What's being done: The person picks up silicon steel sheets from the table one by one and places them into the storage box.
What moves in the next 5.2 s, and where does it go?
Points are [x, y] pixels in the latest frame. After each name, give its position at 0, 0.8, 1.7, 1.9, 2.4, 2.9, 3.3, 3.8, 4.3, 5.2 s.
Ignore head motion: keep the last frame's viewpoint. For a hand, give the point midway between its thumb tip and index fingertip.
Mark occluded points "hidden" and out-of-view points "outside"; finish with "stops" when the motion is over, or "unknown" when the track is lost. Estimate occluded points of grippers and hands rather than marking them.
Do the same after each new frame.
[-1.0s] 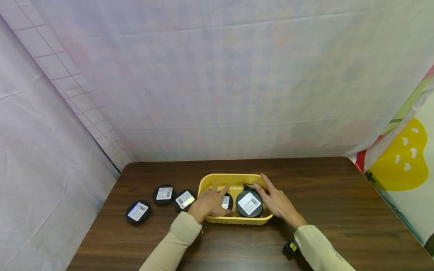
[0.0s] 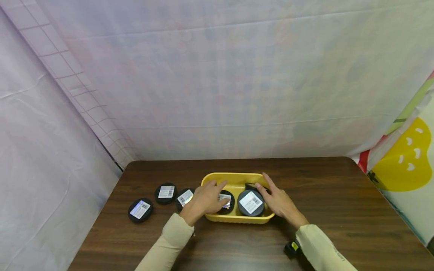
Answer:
left hand: [235, 189] [225, 185] [206, 184] [203, 186] [202, 190] [202, 190] [202, 190] [203, 190] [205, 190] [207, 191]

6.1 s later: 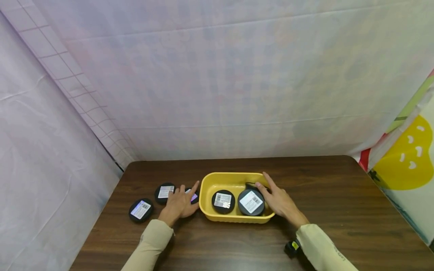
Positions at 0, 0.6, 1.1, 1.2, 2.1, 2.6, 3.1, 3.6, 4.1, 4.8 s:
black round steel disc with barcode label: [189, 198] [188, 198] [189, 198] [189, 197] [189, 198] [188, 197] [186, 194] [185, 191] [185, 189] [187, 186]
left hand: [208, 190] [208, 190] [208, 189] [208, 189] [207, 189] [206, 188] [203, 184] [203, 182] [203, 179] [205, 177]

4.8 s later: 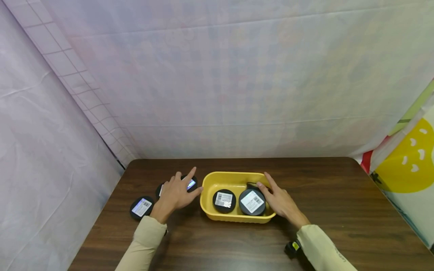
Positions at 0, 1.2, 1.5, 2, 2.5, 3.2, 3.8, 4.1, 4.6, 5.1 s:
black round steel disc with barcode label: [188, 185] [201, 185] [205, 186] [210, 188] [214, 189] [219, 192] [222, 194] [224, 196] [225, 199] [225, 200]
left hand: [206, 176] [218, 178] [222, 179] [228, 182] [232, 184] [237, 186] [240, 189] [242, 191] [243, 194] [243, 197]

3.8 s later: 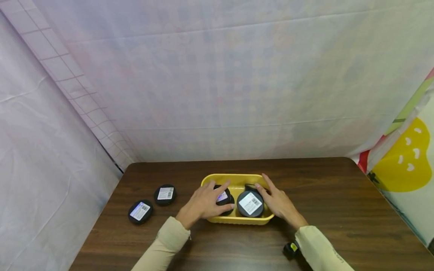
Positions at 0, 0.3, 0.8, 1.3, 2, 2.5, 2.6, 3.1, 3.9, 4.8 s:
black round steel disc with barcode label: [220, 196] [223, 198] [224, 201] [224, 202] stops

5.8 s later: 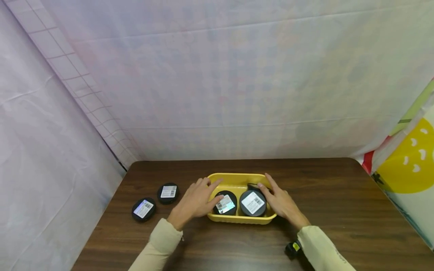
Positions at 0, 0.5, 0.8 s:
left hand: [229, 186] [215, 184] [203, 183]

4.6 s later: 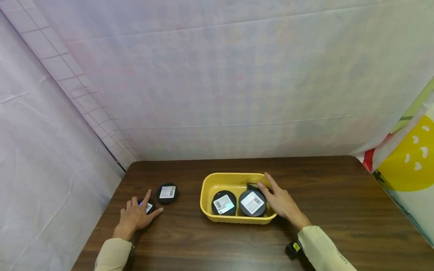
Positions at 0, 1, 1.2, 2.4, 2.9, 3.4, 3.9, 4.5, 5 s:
black round steel disc with barcode label: [144, 209] [144, 208] [144, 208] [145, 208] [145, 207] [144, 206] [145, 203] [150, 199] [155, 196]
left hand: [165, 198] [164, 197] [164, 197] [164, 196] [163, 196] [163, 194] [165, 192] [170, 188] [175, 185]

